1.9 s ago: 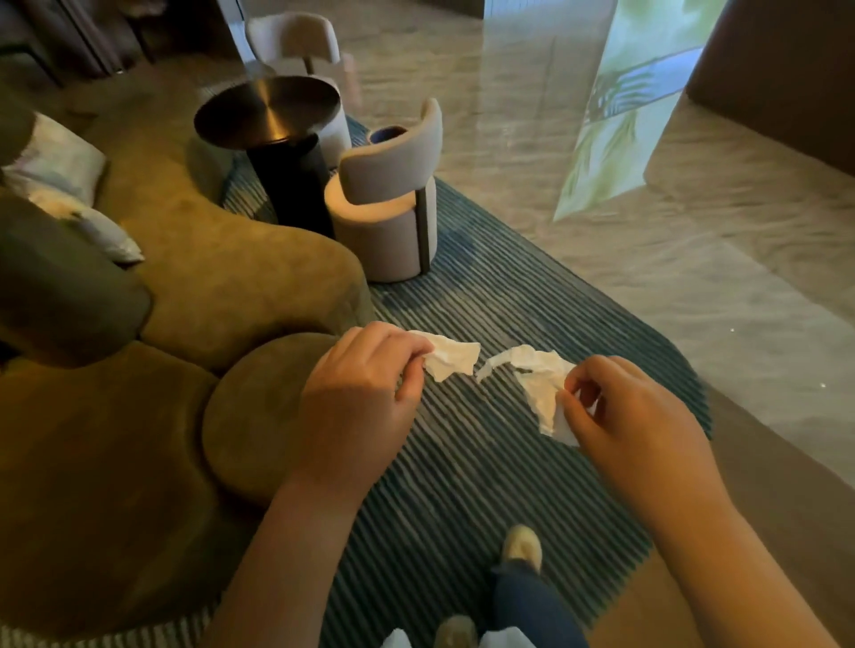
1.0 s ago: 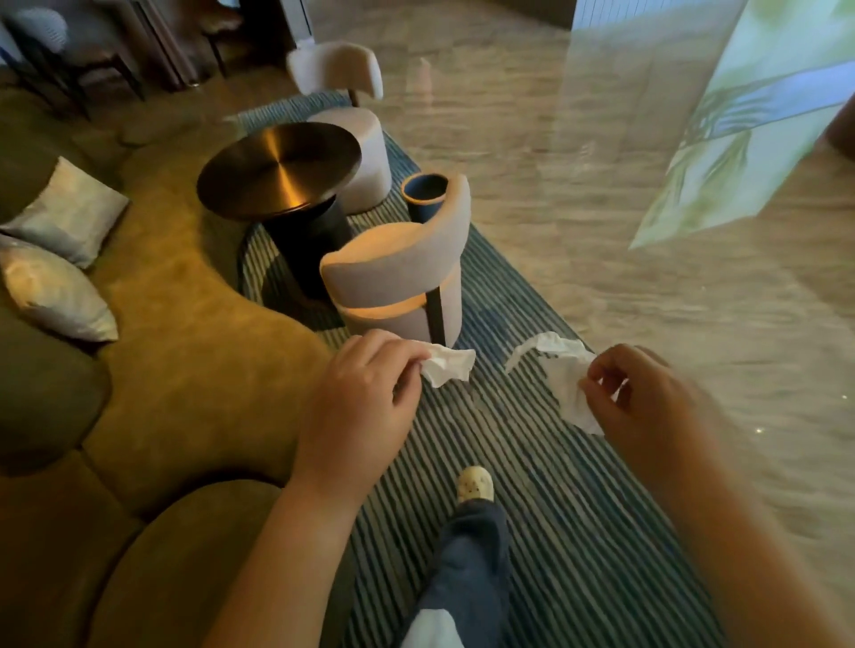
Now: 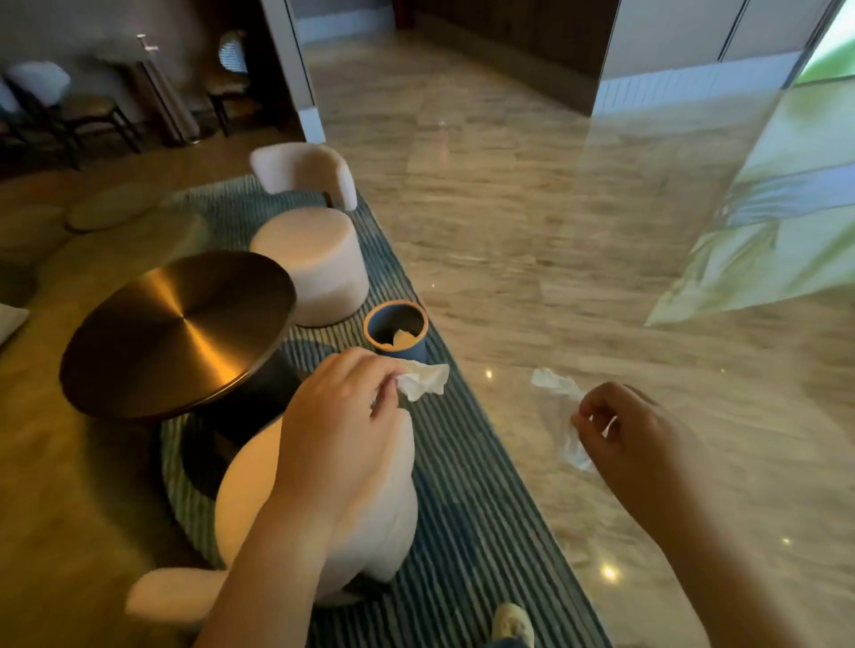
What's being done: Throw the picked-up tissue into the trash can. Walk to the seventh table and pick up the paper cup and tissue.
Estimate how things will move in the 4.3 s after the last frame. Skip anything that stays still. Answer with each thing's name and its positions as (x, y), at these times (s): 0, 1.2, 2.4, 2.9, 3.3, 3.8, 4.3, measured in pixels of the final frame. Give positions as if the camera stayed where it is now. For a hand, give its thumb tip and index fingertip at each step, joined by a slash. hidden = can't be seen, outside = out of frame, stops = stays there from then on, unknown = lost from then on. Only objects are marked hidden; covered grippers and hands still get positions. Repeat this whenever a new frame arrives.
small white tissue piece: (422, 381) (378, 175) (391, 326) hidden hidden hidden hidden
long torn white tissue: (562, 414) (424, 203) (410, 325) (403, 326) (403, 326) hidden hidden
left hand: (388, 383)/(398, 376) (369, 178)/(369, 178) (390, 329)/(389, 330) (362, 265)/(350, 268) (310, 153)/(286, 149) (423, 186)/(373, 202) outside
right hand: (575, 421)/(579, 424) (423, 183)/(423, 182) (410, 311)/(409, 314) (377, 261)/(376, 257) (322, 152)/(310, 140) (410, 190)/(359, 166) (730, 405)/(681, 418)

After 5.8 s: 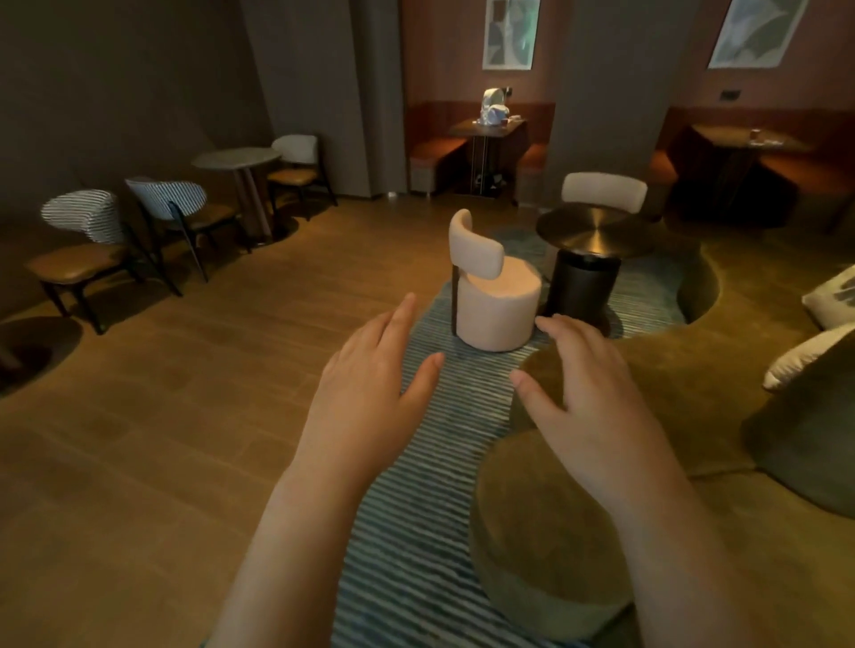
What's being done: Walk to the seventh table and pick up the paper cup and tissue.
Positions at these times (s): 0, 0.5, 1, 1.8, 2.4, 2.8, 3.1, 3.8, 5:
left hand: (445, 350)/(418, 281) (382, 219)/(373, 195) (359, 177)/(354, 166) (401, 138)/(402, 132) (416, 130)/(417, 123) (441, 120)/(444, 115) (463, 115)/(467, 110) (513, 92)/(517, 86) (610, 87)/(615, 82)
right hand: (509, 363)/(532, 303) (435, 223)/(450, 205) (392, 178)/(405, 165) (422, 149)/(433, 141) (431, 138)/(440, 133) (449, 134)/(459, 131) (471, 129)/(481, 126) (522, 101)/(530, 95) (614, 92)/(624, 87)

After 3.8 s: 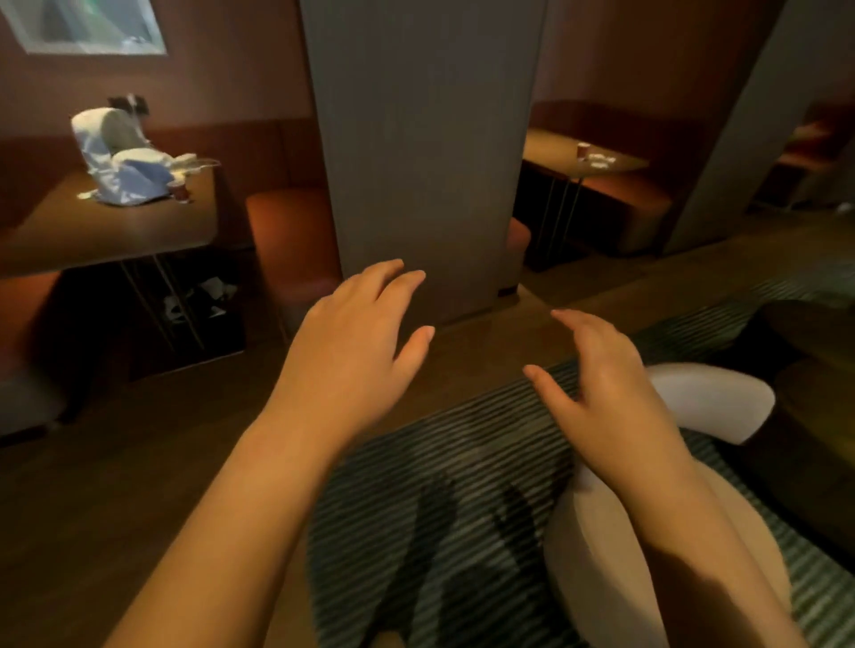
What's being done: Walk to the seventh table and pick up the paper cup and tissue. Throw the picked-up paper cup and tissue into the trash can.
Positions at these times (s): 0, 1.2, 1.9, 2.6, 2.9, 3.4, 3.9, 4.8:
red paper cup: (583, 151) (583, 151) (583, 151) (583, 151) (583, 151) (583, 151) (580, 150) (617, 140)
square white tissue piece: (600, 166) (600, 166) (600, 166) (600, 166) (600, 166) (600, 166) (596, 165) (626, 139)
left hand: (438, 320)/(428, 255) (533, 120)/(533, 105) (584, 118)/(586, 110) (599, 114)/(599, 110) (599, 114)/(598, 112) (595, 126)/(595, 123) (583, 145)/(582, 144) (615, 135)/(615, 134)
right hand: (523, 363)/(549, 302) (553, 137)/(569, 118) (598, 130)/(610, 120) (620, 122)/(627, 114) (618, 120)/(623, 114) (609, 135)/(611, 132) (600, 166)/(598, 165) (630, 140)/(630, 141)

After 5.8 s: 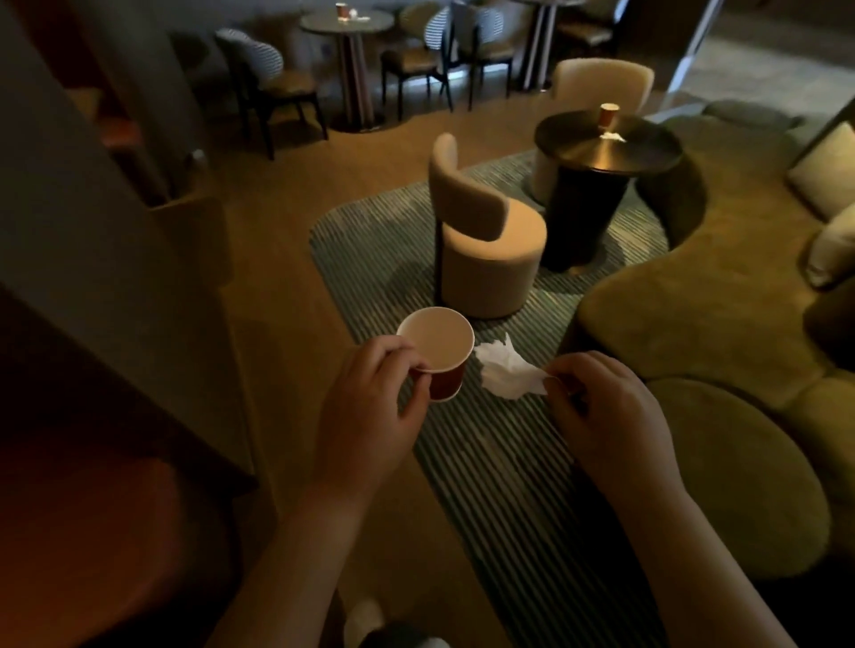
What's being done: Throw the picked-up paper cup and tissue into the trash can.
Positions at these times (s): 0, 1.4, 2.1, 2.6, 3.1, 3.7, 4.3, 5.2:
red paper cup: (437, 350) (364, 71) (360, 32) (399, 8) (432, 4) outside outside outside
square white tissue piece: (508, 370) (397, 64) (385, 32) (418, 7) (452, 4) outside outside outside
left hand: (426, 376)/(421, 365) (360, 56)/(359, 56) (355, 18)/(355, 19) outside outside outside outside outside
right hand: (547, 390)/(542, 369) (408, 66)/(407, 61) (391, 32)/(391, 29) (424, 7)/(423, 6) (456, 3)/(456, 1) outside outside outside

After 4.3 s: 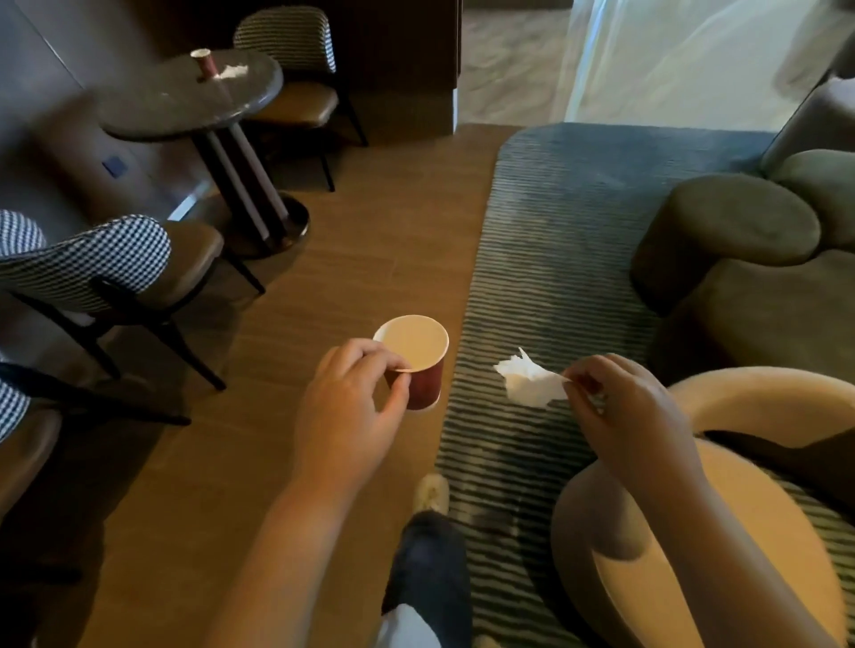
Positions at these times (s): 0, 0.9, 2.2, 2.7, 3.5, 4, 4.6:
red paper cup: (413, 358) (533, 96) outside outside outside outside outside
square white tissue piece: (529, 381) (600, 131) outside outside outside outside outside
left hand: (406, 379)/(407, 369) (534, 70)/(536, 65) outside outside outside outside outside
right hand: (566, 389)/(564, 379) (620, 101)/(618, 97) outside outside outside outside outside

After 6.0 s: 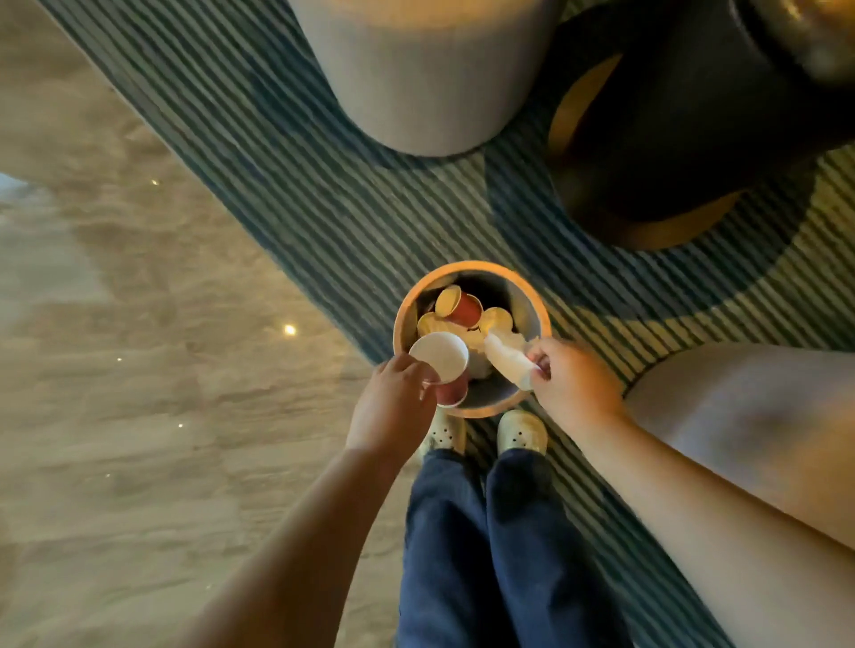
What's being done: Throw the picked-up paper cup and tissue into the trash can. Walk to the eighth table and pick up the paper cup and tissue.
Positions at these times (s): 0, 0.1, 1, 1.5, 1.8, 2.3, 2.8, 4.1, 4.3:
square white tissue piece: (509, 358) (501, 364) (480, 372) (480, 372) (480, 372) hidden hidden hidden hidden
left hand: (433, 377)/(438, 368) (441, 368)/(444, 362) (471, 307)/(462, 254) unknown
right hand: (531, 368)/(524, 356) (516, 370)/(513, 360) (563, 312)/(575, 259) unknown

